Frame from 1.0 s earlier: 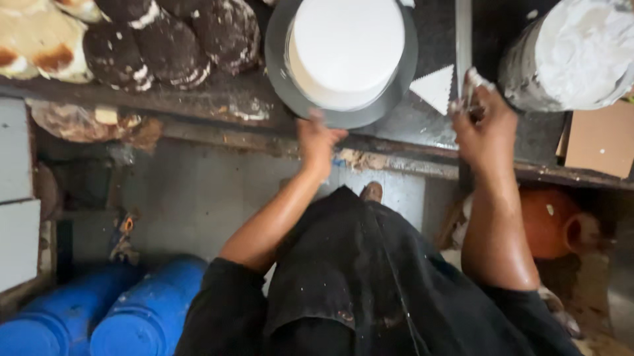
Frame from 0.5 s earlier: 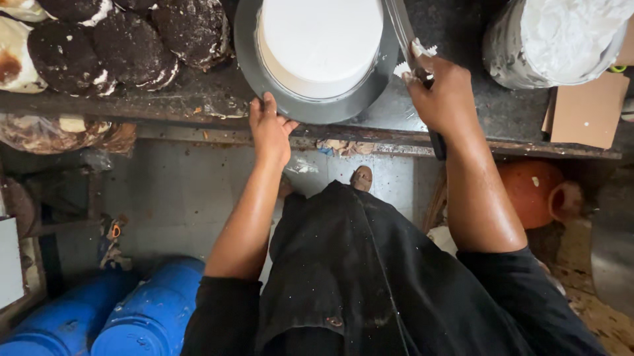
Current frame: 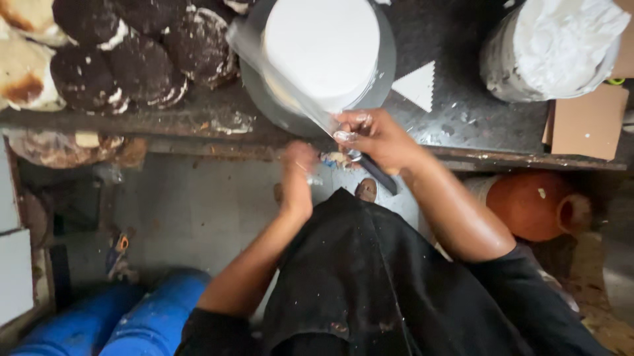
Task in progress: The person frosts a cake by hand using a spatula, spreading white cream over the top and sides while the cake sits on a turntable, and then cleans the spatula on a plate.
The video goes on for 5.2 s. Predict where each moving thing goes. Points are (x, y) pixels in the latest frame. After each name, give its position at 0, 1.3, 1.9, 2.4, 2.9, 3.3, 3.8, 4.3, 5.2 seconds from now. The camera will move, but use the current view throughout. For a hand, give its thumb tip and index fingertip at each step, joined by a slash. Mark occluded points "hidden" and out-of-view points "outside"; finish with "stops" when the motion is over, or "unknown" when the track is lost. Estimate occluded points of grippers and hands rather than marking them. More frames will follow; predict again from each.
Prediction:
long metal icing spatula with black handle: (305, 107) (389, 104) (179, 256) outside outside outside outside outside outside
left hand: (298, 146)/(307, 143) (394, 167)/(393, 180) (238, 297)/(250, 293) outside outside outside outside outside outside
right hand: (338, 138)/(330, 125) (595, 91)/(633, 77) (333, 188)/(331, 167) (128, 314)/(97, 316) outside outside outside (8, 187)/outside outside

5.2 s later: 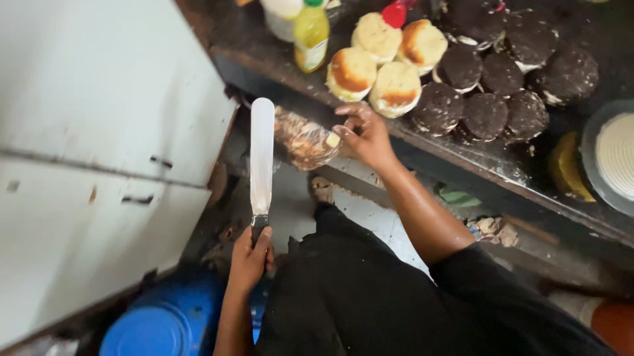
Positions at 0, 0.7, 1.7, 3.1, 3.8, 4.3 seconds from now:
long metal icing spatula with black handle: (262, 178) (229, 87) (192, 152) (448, 57) (458, 88) (567, 256)
round tub with white plate-like lid: (282, 14) (282, 14) (282, 14) outside outside (501, 50)
white cabinet door: (89, 242) outside (100, 342) hidden hidden hidden
left hand: (268, 231)/(270, 240) (156, 152)/(119, 150) (124, 189)/(83, 197) outside outside (500, 14)/(488, 6)
right hand: (336, 133)/(337, 114) (251, 112)/(232, 102) (219, 163)/(200, 152) (429, 80)/(430, 77) (435, 113)/(445, 97) (534, 259)/(540, 245)

